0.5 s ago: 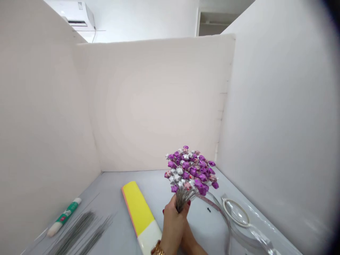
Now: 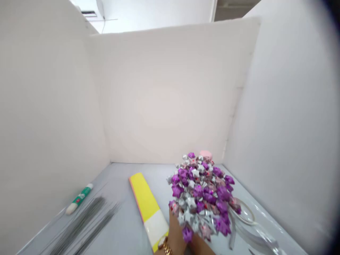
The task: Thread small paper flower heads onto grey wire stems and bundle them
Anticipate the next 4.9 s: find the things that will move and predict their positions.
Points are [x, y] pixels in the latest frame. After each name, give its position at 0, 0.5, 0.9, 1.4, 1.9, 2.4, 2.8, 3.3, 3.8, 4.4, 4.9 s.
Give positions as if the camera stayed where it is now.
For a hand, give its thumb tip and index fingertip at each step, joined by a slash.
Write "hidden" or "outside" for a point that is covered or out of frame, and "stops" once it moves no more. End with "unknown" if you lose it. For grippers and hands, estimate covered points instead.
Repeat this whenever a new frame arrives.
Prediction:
bouquet of purple paper flowers on wire stems: [181, 171] [168, 164] [156, 172] [167, 181] [164, 186] [165, 188] [169, 192] stops
banded pack of multicoloured crepe paper: [156, 227] [156, 227] [156, 227] [156, 227] [153, 229] [154, 229] [140, 230] [134, 234] [138, 233] [134, 229] [134, 229]

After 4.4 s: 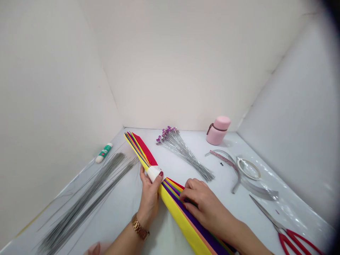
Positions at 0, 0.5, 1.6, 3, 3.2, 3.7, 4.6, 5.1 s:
right hand: [187, 203]/[182, 204] [183, 204]/[184, 211] [187, 207]/[185, 218] [193, 188]/[190, 196] [191, 195]/[188, 201] [188, 208]/[188, 218] [190, 202]/[188, 212] [190, 201]/[187, 209]

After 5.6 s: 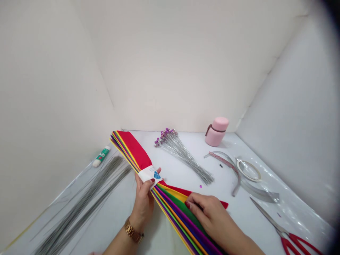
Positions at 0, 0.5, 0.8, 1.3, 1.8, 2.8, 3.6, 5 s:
banded pack of multicoloured crepe paper: [150, 176] [149, 176] [150, 176] [151, 175] [154, 175] [155, 176] [155, 176] [142, 173]
folded salmon-pink crepe paper sheet: hidden hidden hidden hidden hidden [174, 229] hidden [165, 206]
left hand: [154, 178]/[145, 164] [153, 177]/[144, 164] [153, 178]/[144, 164] [161, 179]/[146, 162] [163, 186]/[150, 162] [161, 190]/[155, 164] [162, 188]/[153, 164] [149, 171]/[139, 165]
right hand: [189, 202]/[191, 213] [189, 201]/[190, 212] [186, 207]/[185, 213] [188, 203]/[188, 212] [190, 198]/[190, 206] [189, 207]/[189, 212] [189, 203]/[191, 214] [181, 209]/[179, 218]

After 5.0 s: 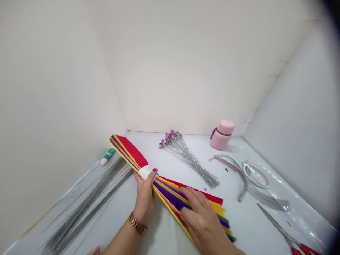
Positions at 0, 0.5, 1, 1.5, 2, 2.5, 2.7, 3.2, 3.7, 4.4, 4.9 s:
banded pack of multicoloured crepe paper: [147, 173] [135, 170] [140, 171] [131, 170] [130, 164] [175, 163] [178, 165] outside outside outside outside
folded salmon-pink crepe paper sheet: [171, 205] [197, 212] [201, 208] [226, 197] [235, 198] [312, 254] [312, 254] [312, 254] [312, 254] [231, 219] [195, 211]
clear plastic sleeve: [292, 212] [292, 212] [292, 212] [292, 212] [292, 212] [292, 212] [292, 212] [292, 212] [292, 212] [292, 212] [304, 199]
left hand: [155, 171]/[145, 165] [143, 164]/[135, 163] [147, 166]/[142, 164] [139, 164]/[134, 162] [140, 161]/[134, 157] [188, 163]/[145, 124] [187, 178]/[163, 156] [201, 195]/[187, 163] [201, 218]/[204, 213] [199, 205]/[202, 200] [179, 208]/[183, 200]
right hand: [186, 210]/[184, 220] [227, 229]/[217, 222] [215, 213]/[220, 229] [282, 202]/[276, 213] [251, 192]/[248, 185] [180, 217]/[182, 188] [183, 223]/[180, 200] outside unknown

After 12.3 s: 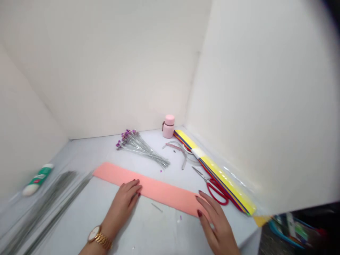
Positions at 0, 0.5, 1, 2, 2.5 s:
folded salmon-pink crepe paper sheet: [150, 188] [155, 189] [138, 185] [134, 188] [127, 181]
left hand: [138, 194]/[143, 187] [135, 195]/[141, 190] [125, 181]/[131, 182] [120, 173]/[127, 172] [114, 164]/[121, 159]
right hand: [202, 216]/[201, 201] [157, 206]/[157, 213] [147, 190]/[143, 191] unknown

